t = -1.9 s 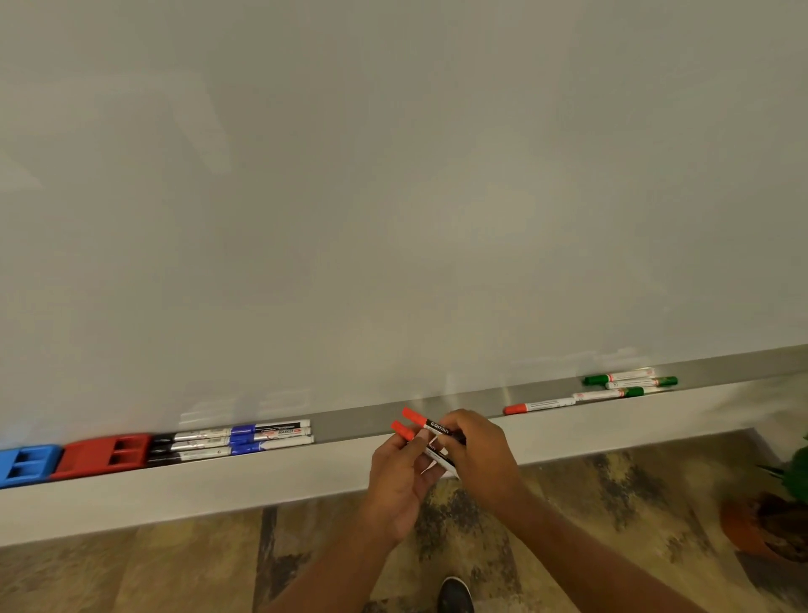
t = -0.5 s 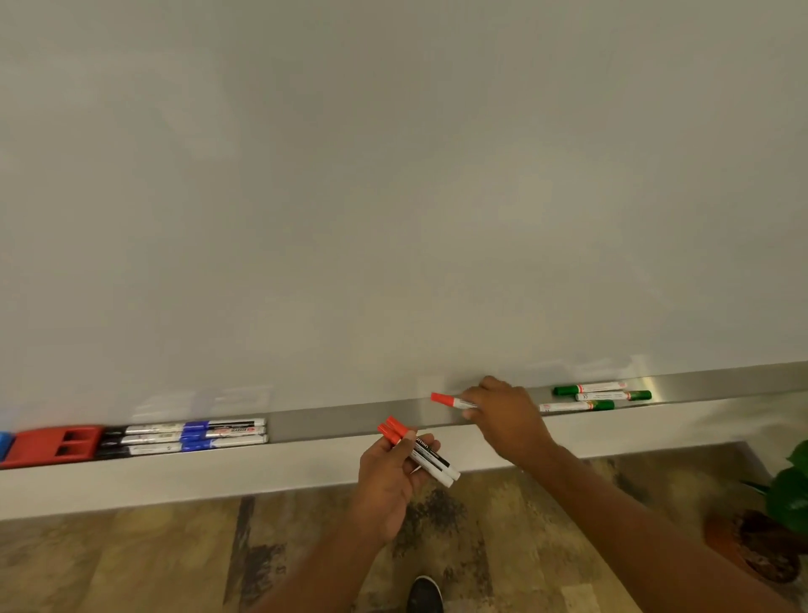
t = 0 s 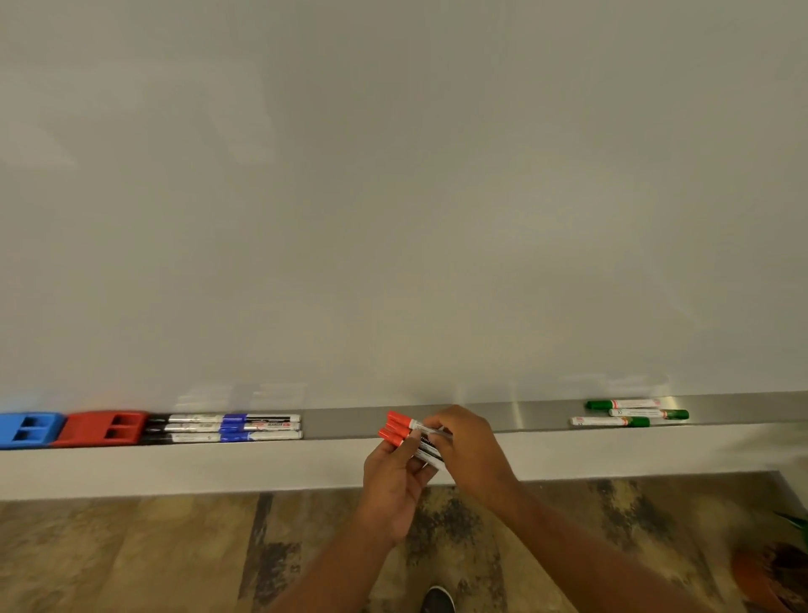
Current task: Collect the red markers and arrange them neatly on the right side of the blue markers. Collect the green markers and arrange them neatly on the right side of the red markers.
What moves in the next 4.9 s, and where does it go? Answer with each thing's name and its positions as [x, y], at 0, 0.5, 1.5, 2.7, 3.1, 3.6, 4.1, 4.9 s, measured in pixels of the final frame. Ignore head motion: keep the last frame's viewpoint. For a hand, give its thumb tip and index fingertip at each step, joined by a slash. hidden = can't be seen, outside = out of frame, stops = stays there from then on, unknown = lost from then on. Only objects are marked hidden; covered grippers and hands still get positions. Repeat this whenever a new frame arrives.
red-capped marker: [410, 450] [368, 443] [346, 433] [335, 434] stops
red-capped marker: [417, 441] [370, 433] [348, 424] [336, 423] stops
red-capped marker: [422, 428] [368, 421] [345, 415] [335, 416] stops
green-capped marker: [610, 421] [610, 421] [610, 421] [610, 421] [610, 421] [610, 421] [601, 421] [588, 426]
left hand: [420, 433]/[427, 430] [365, 423]/[368, 419] [316, 457]/[309, 441] [341, 486]/[329, 433] [394, 470]/[388, 424] [516, 455]/[506, 425] [547, 447]/[543, 440] [560, 437]/[562, 438]
right hand: [431, 428]/[421, 428] [404, 436]/[405, 433] [370, 424]/[377, 419] [374, 416]/[373, 420] [442, 425]/[451, 414] [603, 433]/[608, 417] [588, 427]/[588, 417] [596, 431]/[597, 426]

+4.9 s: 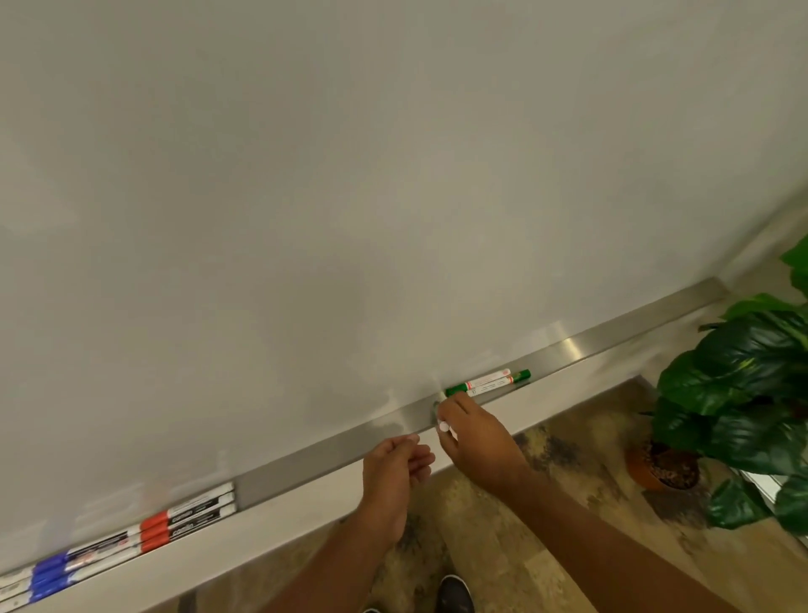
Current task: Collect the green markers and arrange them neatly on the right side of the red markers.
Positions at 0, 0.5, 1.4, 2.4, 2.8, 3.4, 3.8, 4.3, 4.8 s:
green-capped marker: [442, 420] [424, 432] [410, 452] [421, 433] [404, 443] [389, 452] [386, 450] [380, 450] [351, 472]
green-capped marker: [499, 383] [499, 383] [504, 389] [439, 423] [418, 436] [401, 446] [396, 443] [390, 443] [358, 463]
green-capped marker: [478, 382] [478, 382] [478, 382] [478, 382] [478, 382] [472, 388] [414, 407] [393, 431] [364, 453]
left hand: [415, 442]/[420, 441] [418, 427]/[426, 427] [412, 449]/[416, 438] [427, 424]/[439, 418] [414, 438]/[417, 426] [400, 449]/[403, 439] [397, 444]/[398, 432] [389, 441]/[393, 430] [363, 455]/[366, 447]
right hand: [442, 426]/[441, 422] [433, 454]/[442, 452] [486, 394]/[482, 387] [448, 438]/[451, 428] [475, 391]/[471, 386] [479, 389]/[472, 383] [414, 408]/[408, 405] [399, 435]/[395, 430] [392, 453]/[395, 446]

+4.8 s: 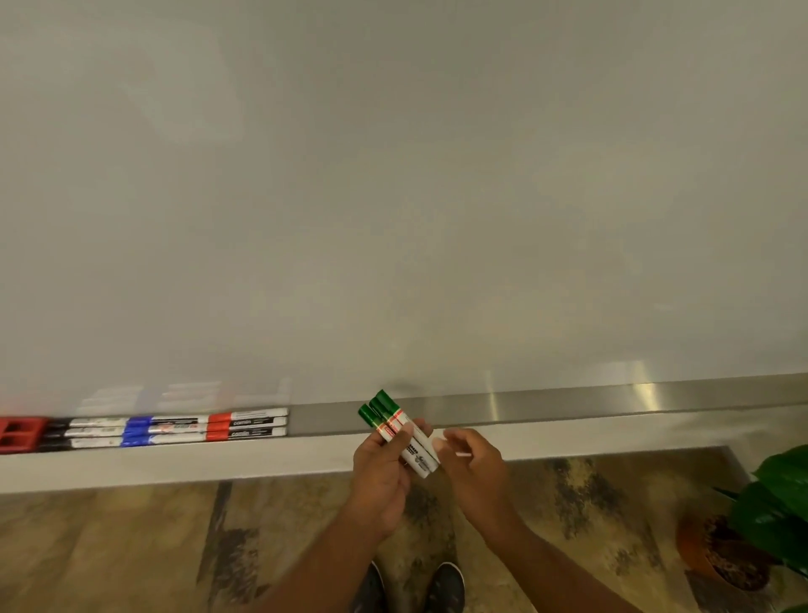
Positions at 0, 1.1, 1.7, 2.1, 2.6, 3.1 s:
green-capped marker: [393, 441] [341, 429] [322, 430] stops
green-capped marker: [401, 435] [344, 419] [327, 417] [320, 420] stops
green-capped marker: [409, 427] [348, 408] [328, 409] [322, 410] stops
left hand: [409, 429]/[413, 423] [330, 438]/[328, 442] [363, 459]/[338, 411] [346, 463]/[327, 413] [334, 461]/[324, 412] [345, 468]/[320, 416]
right hand: [439, 438]/[442, 433] [370, 417]/[373, 407] [357, 411]/[358, 426] [362, 413]/[356, 420] [361, 415]/[354, 420] [347, 429]/[355, 419]

